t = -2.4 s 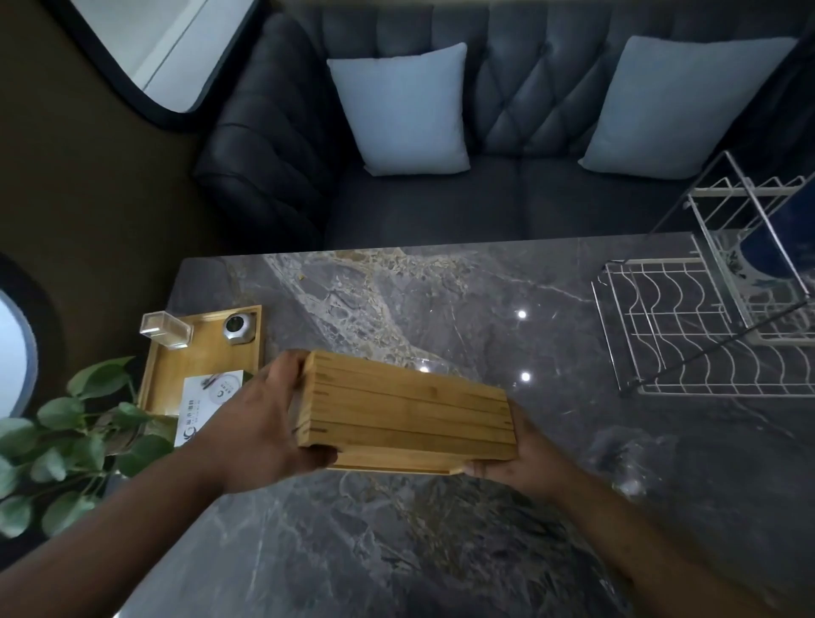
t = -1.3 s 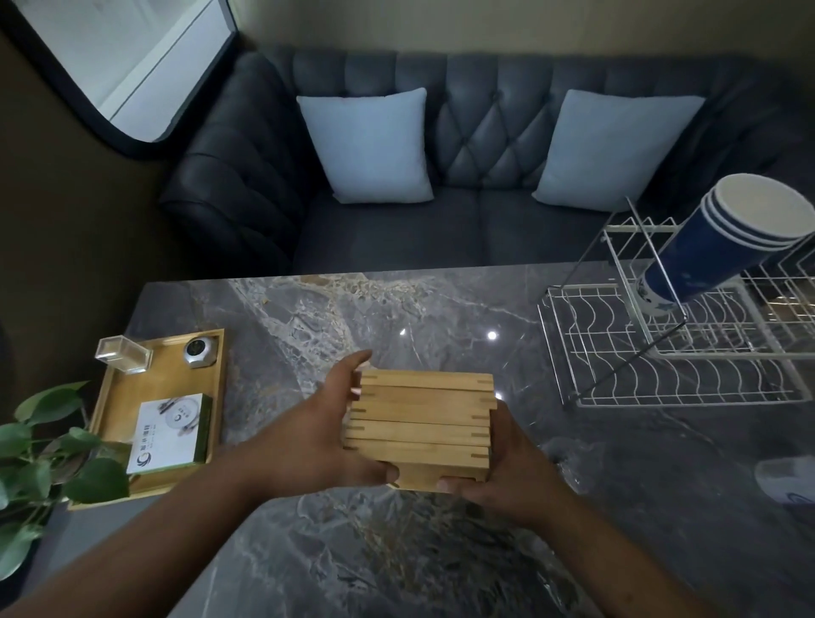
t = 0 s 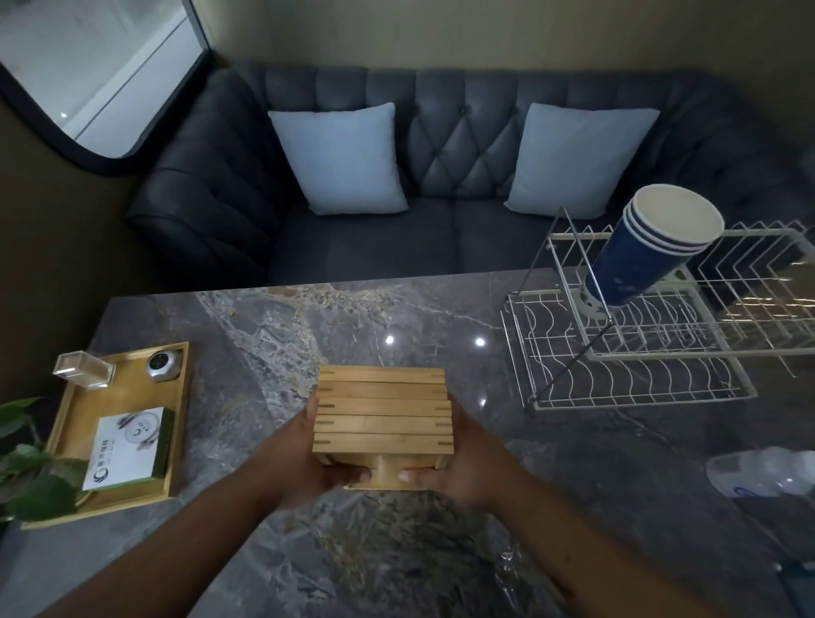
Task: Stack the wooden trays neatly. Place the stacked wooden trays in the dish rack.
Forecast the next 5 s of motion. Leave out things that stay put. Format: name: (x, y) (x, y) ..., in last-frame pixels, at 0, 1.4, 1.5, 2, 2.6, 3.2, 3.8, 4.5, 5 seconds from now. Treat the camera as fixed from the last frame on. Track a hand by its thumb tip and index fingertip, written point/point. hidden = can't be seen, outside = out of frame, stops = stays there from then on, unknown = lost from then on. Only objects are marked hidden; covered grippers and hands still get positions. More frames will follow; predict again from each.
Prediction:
stack of wooden trays: (383, 420) (330, 427) (328, 426) (362, 445) (469, 514) (623, 583) (730, 503) (705, 449) (698, 438)
left hand: (368, 478)/(353, 402) (311, 446)/(338, 439) (312, 443)/(339, 437) (340, 445)/(360, 446) (454, 495)/(456, 497) (613, 563)/(579, 550) (743, 520)/(675, 501) (711, 490)/(676, 476) (701, 472)/(666, 465)
right hand: (403, 481)/(415, 388) (346, 408)/(350, 413) (339, 439)/(351, 437) (371, 470)/(382, 467) (487, 535)/(477, 524) outside/(618, 588) (756, 529)/(719, 521) (739, 509)/(688, 498) (736, 500)/(683, 481)

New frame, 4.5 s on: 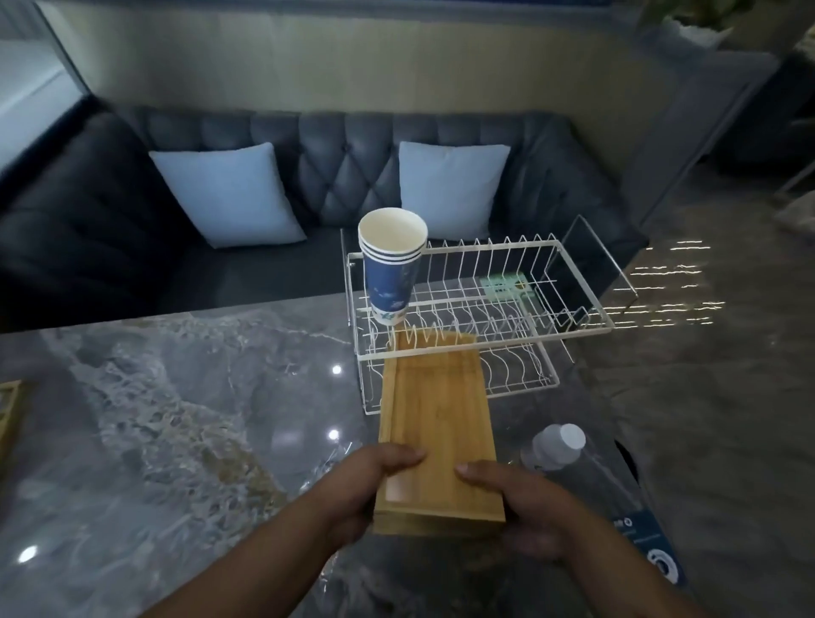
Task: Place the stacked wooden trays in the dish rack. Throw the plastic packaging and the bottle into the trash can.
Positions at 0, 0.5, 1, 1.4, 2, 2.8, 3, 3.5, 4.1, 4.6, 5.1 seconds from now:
stack of wooden trays: (437, 428) (440, 420) (436, 383) (419, 362) (412, 357) stops
left hand: (427, 462)/(431, 457) (428, 448)/(431, 448) (435, 433)/(432, 438) (421, 408)/(418, 410) (410, 391)/(401, 398) (401, 391)/(400, 401) (398, 390)/(400, 400) (399, 395)/(395, 412) (387, 442)/(369, 421) (355, 508)/(350, 455) (300, 507)/(291, 435)
right hand: (451, 476)/(445, 476) (455, 469)/(450, 461) (456, 422)/(448, 426) (442, 400)/(436, 399) (430, 388)/(430, 391) (430, 385)/(432, 392) (430, 385)/(432, 394) (433, 387)/(441, 395) (445, 425)/(452, 419) (459, 486)/(463, 477) (483, 522)/(488, 517)

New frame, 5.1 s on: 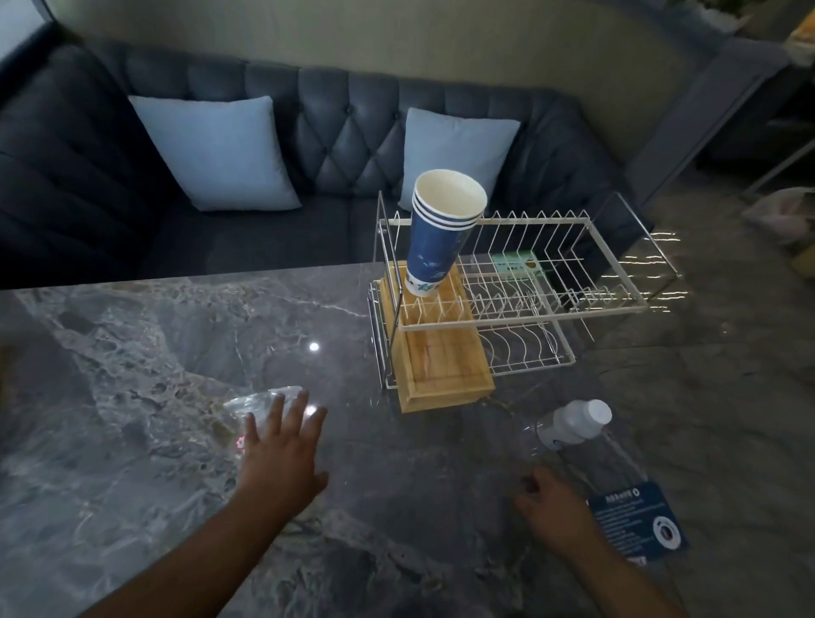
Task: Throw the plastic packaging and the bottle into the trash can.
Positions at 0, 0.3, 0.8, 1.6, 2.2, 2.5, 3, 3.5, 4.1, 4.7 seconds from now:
clear plastic packaging: (261, 413) (247, 412) (334, 458) (472, 457) (514, 449) (537, 452) (589, 447) (646, 423) (697, 394) (718, 390)
clear plastic bottle with white cap: (572, 424) (572, 424) (572, 424) (572, 424) (564, 431) (576, 443) (627, 446) (664, 431) (701, 409) (709, 431)
left hand: (326, 481)/(314, 408) (300, 463)/(279, 398) (341, 490)/(362, 441) (472, 473)/(480, 449) (514, 466)/(518, 436) (531, 462)/(539, 434) (565, 457)/(579, 433) (619, 422)/(623, 410) (664, 395)/(668, 392) (687, 399)/(696, 396)
right hand: (513, 493)/(518, 489) (526, 494)/(527, 490) (544, 497)/(539, 490) (600, 464)/(604, 405) (587, 445)/(582, 396) (601, 455)/(597, 418) (652, 464)/(649, 424) (705, 440)/(698, 413) (743, 416)/(736, 393) (741, 431)/(747, 418)

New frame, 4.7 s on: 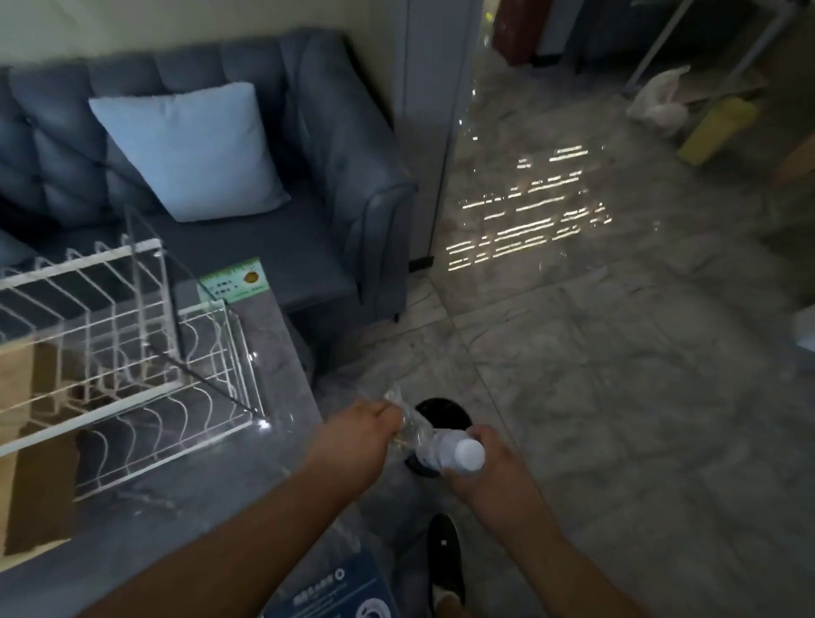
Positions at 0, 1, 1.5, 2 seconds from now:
clear plastic packaging: (406, 422) (462, 407) (450, 419) (447, 425)
clear plastic bottle with white cap: (448, 452) (476, 444) (468, 442) (461, 444)
left hand: (378, 440)/(390, 433) (450, 414)/(447, 411) (440, 423)/(437, 417) (437, 437)/(434, 426)
right hand: (442, 470)/(464, 440) (471, 449)/(489, 435) (461, 446)/(477, 436) (456, 449)/(470, 436)

